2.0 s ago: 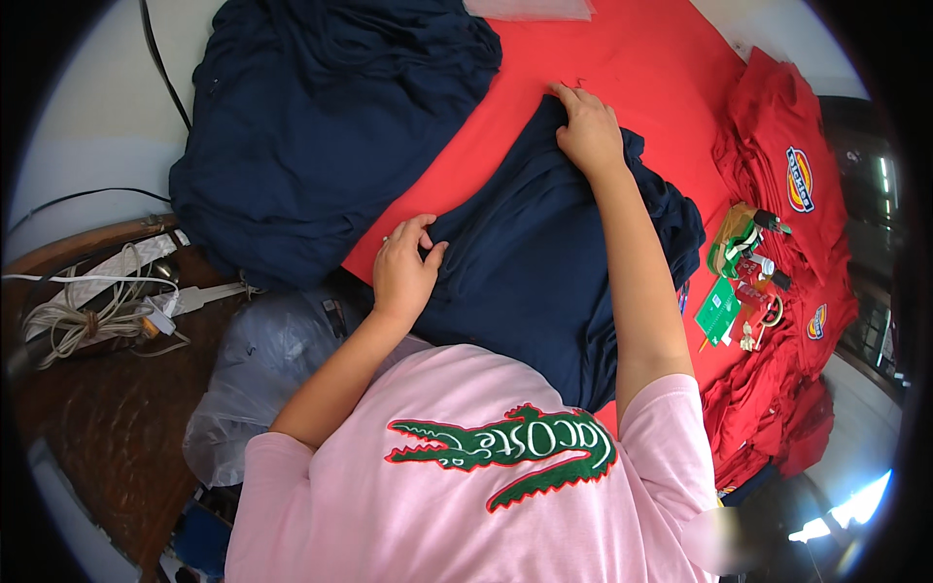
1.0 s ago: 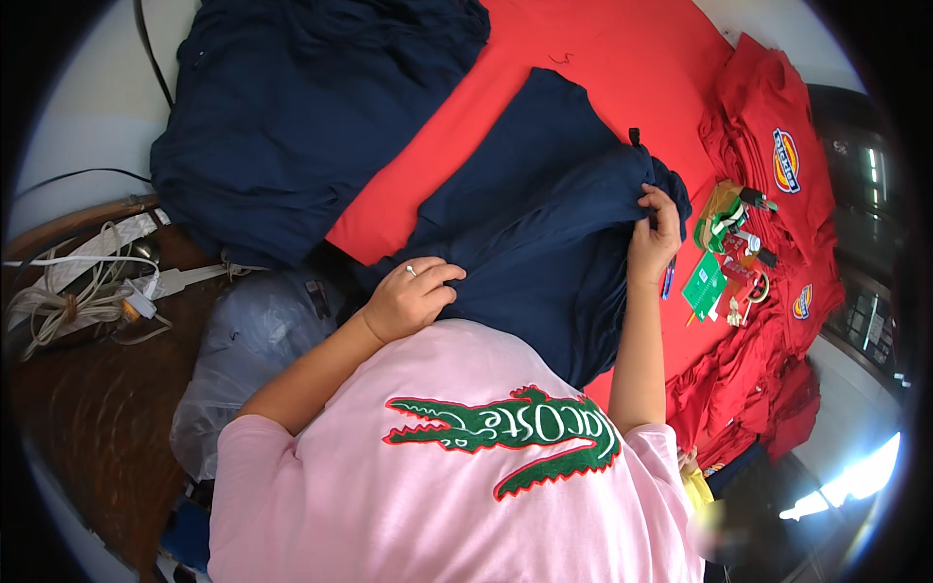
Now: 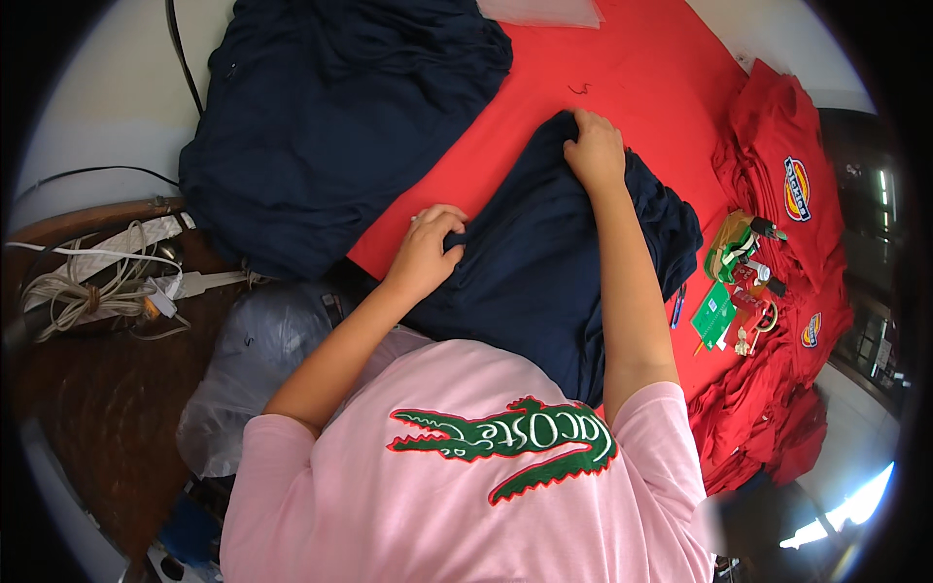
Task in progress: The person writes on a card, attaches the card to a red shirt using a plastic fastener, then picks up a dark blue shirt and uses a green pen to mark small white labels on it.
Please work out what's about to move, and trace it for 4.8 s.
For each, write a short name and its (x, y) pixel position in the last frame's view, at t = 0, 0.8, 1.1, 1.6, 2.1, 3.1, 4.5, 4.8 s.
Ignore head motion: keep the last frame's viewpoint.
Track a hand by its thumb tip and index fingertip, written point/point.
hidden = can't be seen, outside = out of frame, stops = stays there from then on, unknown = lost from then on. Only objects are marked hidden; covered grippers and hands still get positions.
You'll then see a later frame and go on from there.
stack of dark blue sleeveless shirts: (542, 270) (557, 307) (549, 310) (564, 283) (561, 273) (563, 246) (577, 229) (561, 256)
left hand: (455, 248)/(455, 222) (454, 323)/(459, 321) (443, 318)/(442, 308) (463, 330)/(493, 306) (497, 291)/(527, 277) (474, 195)/(449, 157) (418, 273)/(401, 235) (458, 362)/(456, 321)
right hand: (579, 139)/(576, 110) (657, 267)/(658, 272) (659, 265)/(659, 269) (588, 290)/(613, 264) (562, 357)/(580, 329) (608, 355)/(619, 354) (750, 255)/(760, 252) (773, 195)/(773, 189)

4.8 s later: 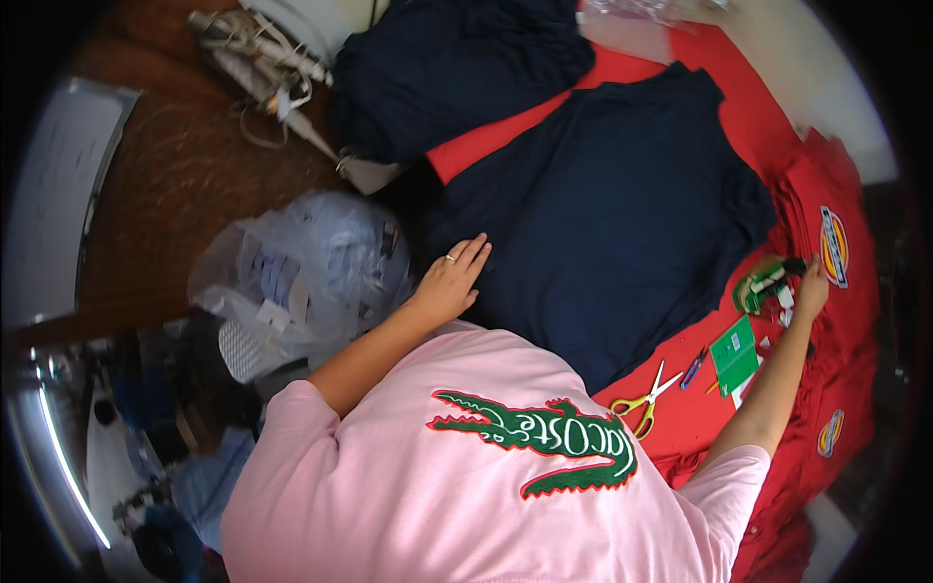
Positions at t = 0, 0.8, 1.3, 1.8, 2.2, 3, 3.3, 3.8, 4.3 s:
stack of dark blue sleeveless shirts: (605, 219) (606, 221) (624, 231) (606, 220) (593, 220) (587, 220) (582, 220) (583, 220) (595, 231)
green pen: hidden (847, 305) (613, 431) (568, 381) (521, 330) (516, 273) (522, 266) (528, 264) (616, 439)
left hand: (483, 292)/(497, 246) (441, 214)/(412, 172) (561, 304)/(582, 281) (216, 538)/outside (158, 370)/(282, 565) (414, 225)/(438, 245) (370, 236)/(376, 257) (429, 245)/(420, 253) (510, 256)/(512, 248)
right hand: (823, 264)/(825, 264) (845, 297)/(848, 297) (652, 418)/(647, 408) (558, 335)/(591, 335) (478, 277)/(534, 260) (508, 260)/(549, 250) (506, 258)/(552, 247) (518, 254)/(563, 244) (610, 418)/(611, 418)

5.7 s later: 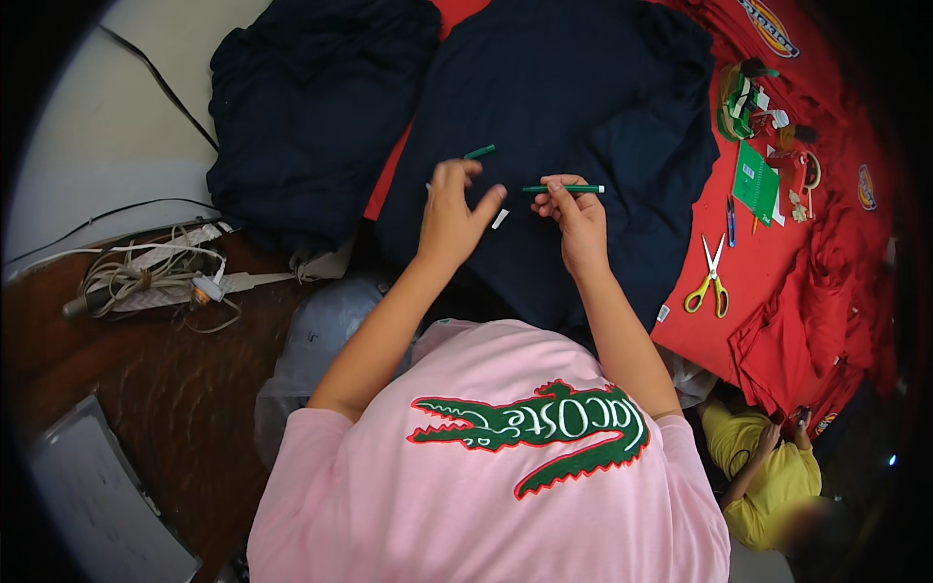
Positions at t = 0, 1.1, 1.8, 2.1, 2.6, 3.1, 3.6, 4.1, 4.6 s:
stack of dark blue sleeveless shirts: (554, 153) (561, 181) (564, 173) (557, 173) (551, 169) stops
green pen: (564, 189) (716, 297) (682, 301) (629, 263) (530, 231) (572, 231) (540, 204) (579, 198) (556, 214)
green pen cap: (480, 152) (480, 152) (480, 152) (494, 201) (498, 212) (503, 222) (480, 211) (510, 236) (489, 219)
left hand: (490, 181)/(481, 168) (561, 298)/(550, 271) (538, 285)/(540, 273) (490, 205)/(499, 188) (490, 218)/(492, 207) (521, 218)/(511, 215) (499, 206)/(501, 207) (527, 231)/(518, 224) (514, 212)/(517, 212)
right hand: (548, 183)/(542, 182) (704, 275)/(704, 265) (666, 292)/(677, 282) (614, 258)/(618, 246) (533, 237)/(523, 233) (554, 222)/(547, 205) (521, 208)/(526, 203) (556, 194)/(558, 192) (535, 216)/(540, 213)

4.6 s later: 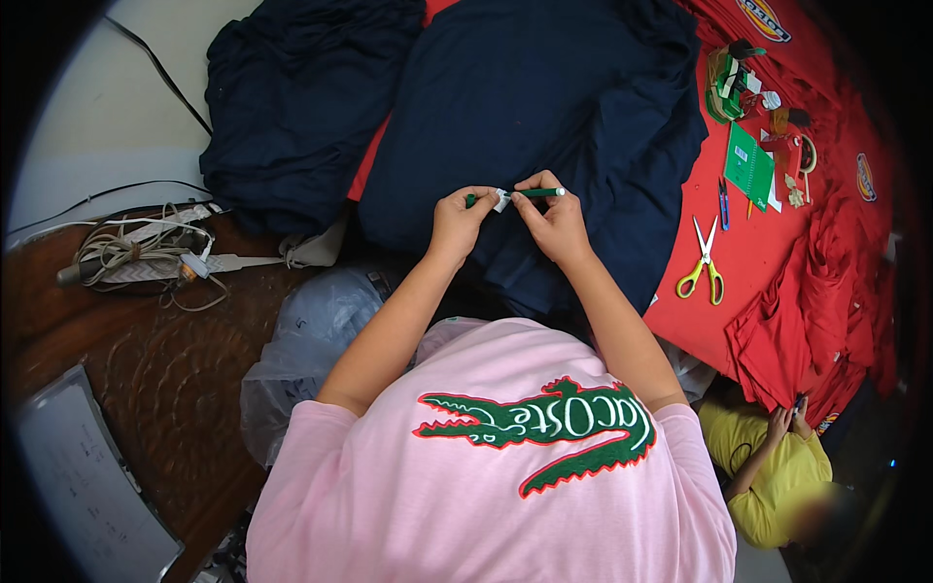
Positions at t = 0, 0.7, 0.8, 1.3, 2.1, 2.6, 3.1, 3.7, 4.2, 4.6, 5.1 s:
green pen: (538, 192) (570, 171) (573, 175) (550, 181) (653, 208) (633, 229) (623, 197) (562, 196) (543, 216) (563, 211) (599, 204)
green pen cap: (471, 200) (513, 233) (510, 227) (480, 194) (529, 238) (531, 239) (560, 301) (481, 222) (471, 228) (476, 233) (533, 242)
left hand: (496, 192)/(500, 193) (530, 228)/(530, 221) (525, 224)/(523, 215) (506, 191)/(504, 191) (538, 232)/(532, 219) (537, 228)/(523, 213) (564, 294)/(561, 282) (507, 225)/(497, 227) (493, 226)/(478, 220) (499, 229)/(486, 227) (550, 240)/(543, 234)
right hand: (515, 195)/(521, 192) (546, 164)/(549, 163) (548, 165)/(551, 164) (528, 182)/(530, 180) (635, 197)/(635, 194) (617, 220)/(616, 219) (603, 191)/(603, 188) (539, 197)/(540, 192) (518, 225)/(522, 221) (537, 214)/(540, 210) (582, 198)/(580, 195)

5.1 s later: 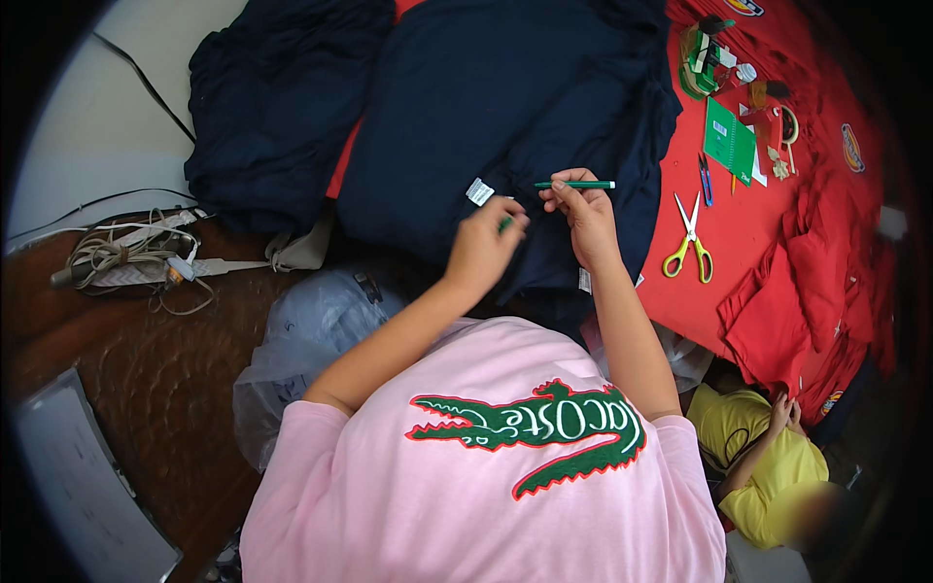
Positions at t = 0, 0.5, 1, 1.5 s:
green pen: (574, 185) (574, 183) (548, 189) (529, 198)
green pen cap: (504, 223) (502, 216) (482, 199) (474, 203)
left hand: (526, 224)/(520, 219) (525, 229)/(509, 198) (499, 198)/(497, 195) (493, 202)/(493, 200)
right hand: (556, 180)/(554, 178) (558, 178)/(556, 173) (527, 188)/(528, 186) (513, 198)/(517, 196)

